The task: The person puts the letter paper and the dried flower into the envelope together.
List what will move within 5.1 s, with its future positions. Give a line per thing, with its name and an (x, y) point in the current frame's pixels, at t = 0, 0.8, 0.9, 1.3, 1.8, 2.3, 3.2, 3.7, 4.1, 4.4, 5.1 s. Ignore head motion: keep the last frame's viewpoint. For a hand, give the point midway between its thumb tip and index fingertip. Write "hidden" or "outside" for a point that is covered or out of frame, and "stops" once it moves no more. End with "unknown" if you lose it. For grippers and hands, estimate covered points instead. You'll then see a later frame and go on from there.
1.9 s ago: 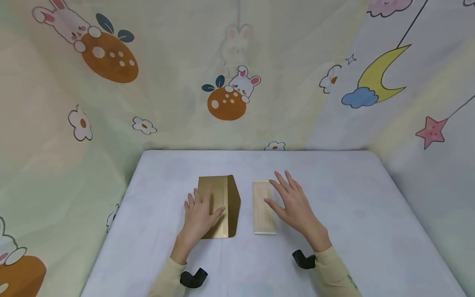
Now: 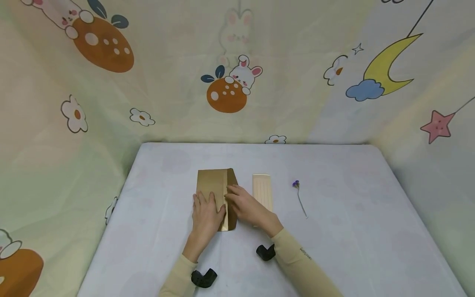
left hand: (219, 201) (222, 195) (222, 197) (225, 201) (221, 212) stops
right hand: (230, 200) (231, 204) (230, 203) (230, 204) (230, 202) (230, 204) (253, 190) (270, 189) (265, 194) (266, 195) (270, 193)

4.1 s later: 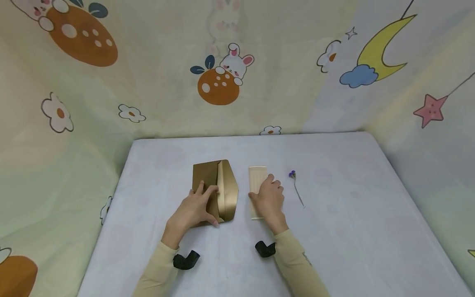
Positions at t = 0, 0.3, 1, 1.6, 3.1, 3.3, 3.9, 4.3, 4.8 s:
folded cream letter paper: (259, 192) (261, 192) (259, 191) (254, 190) (240, 188) (237, 187) (229, 190) (223, 191) (218, 192)
right hand: (261, 187) (262, 187) (266, 185) (265, 186) (249, 182) (245, 182) (237, 185) (231, 186) (224, 187)

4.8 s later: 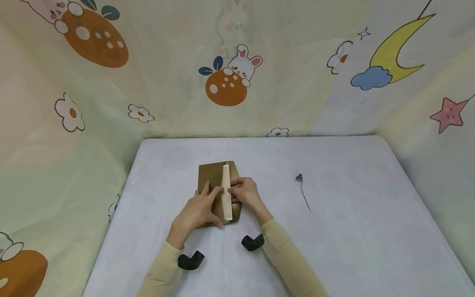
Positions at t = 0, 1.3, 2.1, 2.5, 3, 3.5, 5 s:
right hand: (230, 189) (223, 187) (228, 186) (239, 185) (263, 183) (294, 183) (311, 202)

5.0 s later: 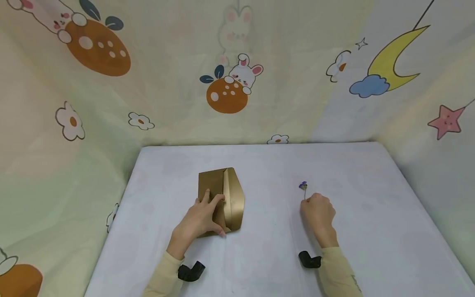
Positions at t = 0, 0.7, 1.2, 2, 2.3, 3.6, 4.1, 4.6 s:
dried purple flower: (306, 199) (307, 201) (308, 203) (305, 202) (295, 196) (239, 197) (233, 197) (228, 196)
right hand: (312, 208) (312, 206) (313, 208) (310, 206) (299, 200) (240, 202) (234, 199) (228, 199)

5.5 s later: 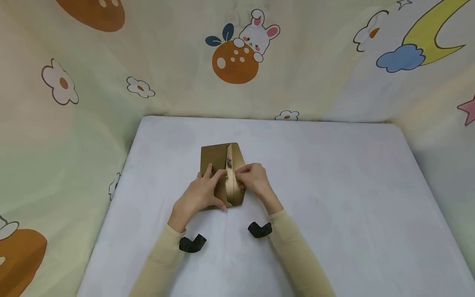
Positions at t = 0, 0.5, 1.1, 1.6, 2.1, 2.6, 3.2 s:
right hand: (237, 176) (236, 174) (230, 176) (228, 175) (227, 173) (230, 171) (229, 168)

